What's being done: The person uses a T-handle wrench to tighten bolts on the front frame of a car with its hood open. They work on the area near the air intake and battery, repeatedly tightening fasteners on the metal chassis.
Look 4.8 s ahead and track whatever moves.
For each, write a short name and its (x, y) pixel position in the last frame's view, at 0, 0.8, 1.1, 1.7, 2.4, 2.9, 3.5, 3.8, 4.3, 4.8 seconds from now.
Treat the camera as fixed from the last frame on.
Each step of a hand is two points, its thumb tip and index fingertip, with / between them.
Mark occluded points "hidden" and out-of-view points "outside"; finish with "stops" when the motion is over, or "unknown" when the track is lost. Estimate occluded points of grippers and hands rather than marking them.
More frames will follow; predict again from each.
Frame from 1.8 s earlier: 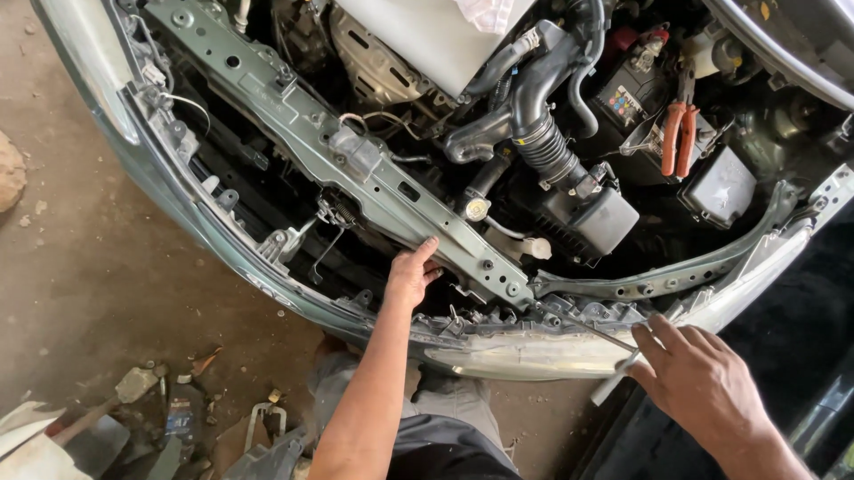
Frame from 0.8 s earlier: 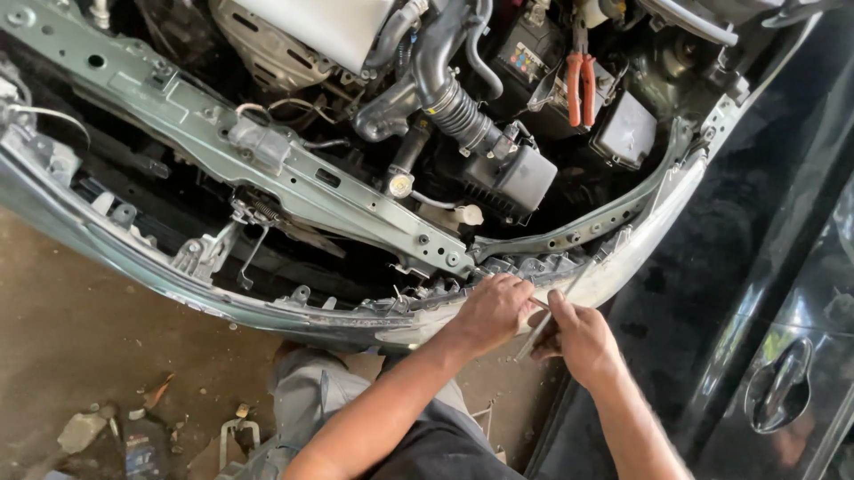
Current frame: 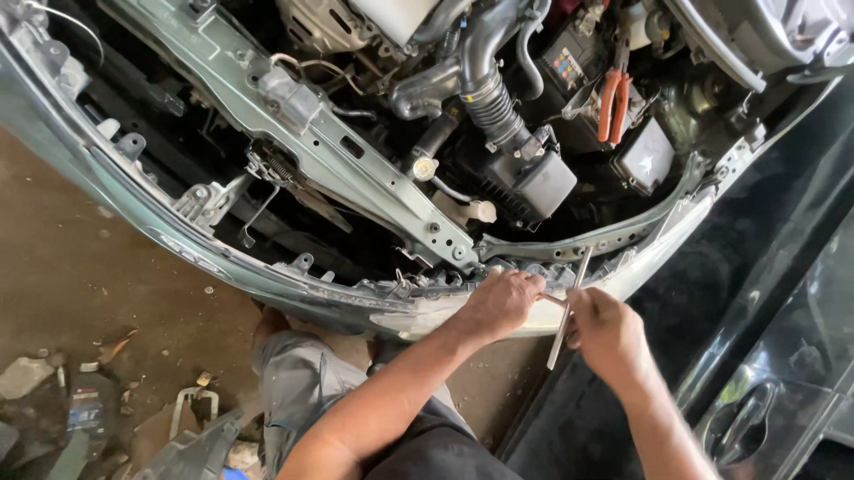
left hand: (532, 290)/(535, 296) (529, 282)/(526, 293) (535, 289)/(530, 291) (522, 283)/(522, 285) (527, 281)/(522, 288) (520, 289)/(521, 283) (521, 293)/(523, 295) (522, 297)/(527, 295) (516, 291)/(521, 292) (522, 291)/(525, 298)
right hand: (572, 294)/(569, 306) (565, 300)/(573, 291) (576, 327)/(560, 279) (580, 308)/(576, 273) (557, 295)/(563, 307) (547, 324)/(548, 282) (582, 326)/(551, 285) (559, 328)/(570, 299) (586, 329)/(570, 276) (556, 319)/(578, 320)

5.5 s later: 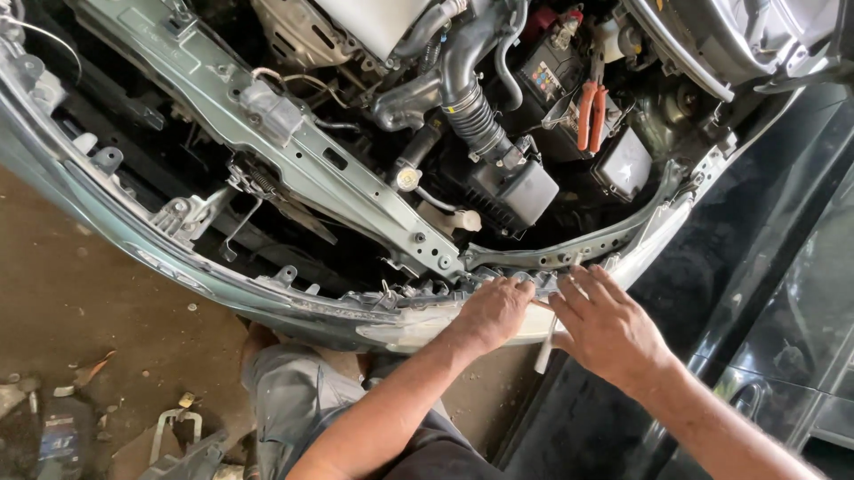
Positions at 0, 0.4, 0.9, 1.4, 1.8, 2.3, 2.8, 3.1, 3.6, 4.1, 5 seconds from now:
metal T-handle wrench: (544, 308) (540, 316) (531, 304) (529, 314) (522, 323) (516, 337) (531, 339) (538, 338) (533, 332) (532, 324) (554, 327)
left hand: (520, 303)/(521, 297) (512, 299)/(513, 308) (515, 312)/(511, 307) (498, 299)/(499, 304) (464, 273)/(465, 270) (467, 262)/(466, 263) (463, 262)/(463, 259) (461, 257)/(449, 252) (443, 253)/(445, 252) (450, 266)/(446, 263) (482, 245)/(474, 248)
right hand: (549, 337)/(549, 292) (545, 313)/(556, 297) (526, 319)/(547, 312) (549, 341)/(532, 298) (530, 352)/(551, 321) (515, 368)/(551, 351) (523, 375)/(561, 353) (524, 379)/(560, 356) (517, 372)/(546, 347) (515, 362)/(546, 341) (533, 367)/(561, 348)

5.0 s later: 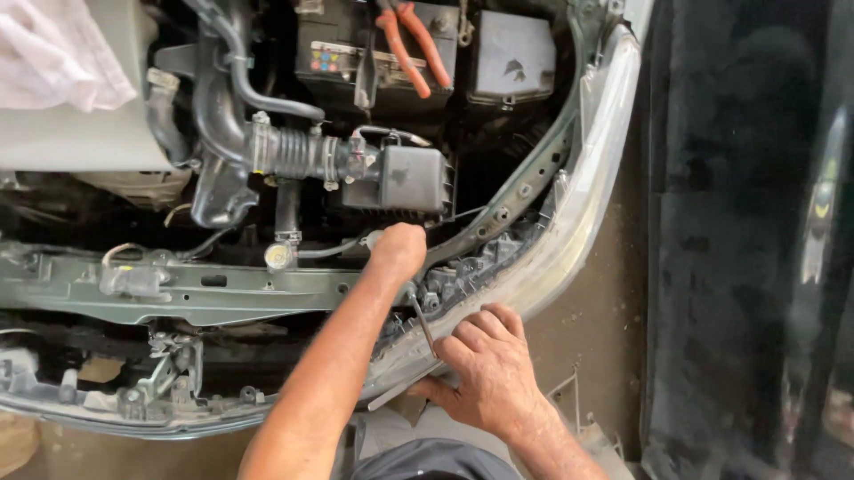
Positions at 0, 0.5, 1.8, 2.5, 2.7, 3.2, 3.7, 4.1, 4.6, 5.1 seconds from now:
metal T-handle wrench: (426, 332) (439, 329) (430, 299) (410, 316) (424, 321) (430, 303) (463, 278) (467, 304) (472, 305) (469, 288)
left hand: (412, 237)/(412, 242) (401, 235)/(400, 233) (420, 252)/(420, 255) (429, 277)/(429, 275) (426, 275)/(424, 264) (365, 310)/(356, 285) (386, 317)/(347, 284) (467, 301)/(461, 288) (464, 295)/(465, 289) (449, 286)/(453, 287)
right hand: (414, 390)/(442, 351) (421, 394)/(456, 362) (415, 363)/(441, 320) (403, 386)/(422, 341) (413, 356)/(444, 333) (443, 316)/(457, 305) (465, 277)/(451, 278) (456, 289)/(464, 251) (458, 349)/(452, 296) (458, 293)/(468, 279)

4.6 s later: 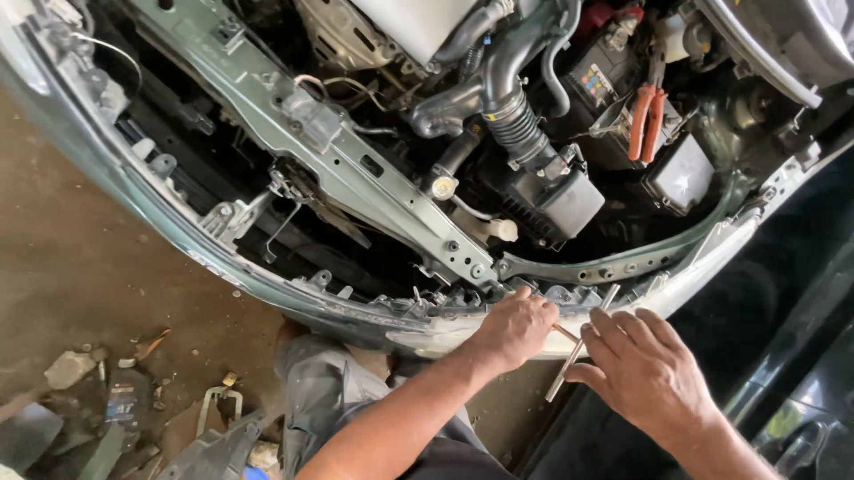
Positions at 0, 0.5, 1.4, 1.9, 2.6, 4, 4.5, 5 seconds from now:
metal T-handle wrench: (570, 339) (567, 322) (536, 300) (575, 314) (557, 322) (569, 308) (532, 352) (559, 348)
left hand: (543, 324)/(542, 319) (533, 310)/(532, 311) (514, 308)/(510, 299) (392, 249)/(364, 193) (403, 255)/(365, 198) (361, 329)/(351, 285) (533, 396)/(526, 377) (517, 383)/(504, 375)
right hand: (568, 370)/(586, 325) (580, 324)/(585, 317) (527, 318)/(551, 325) (569, 304)/(557, 302) (595, 317)/(605, 305) (557, 304)/(568, 338) (576, 282)/(550, 282) (572, 317)/(593, 309)

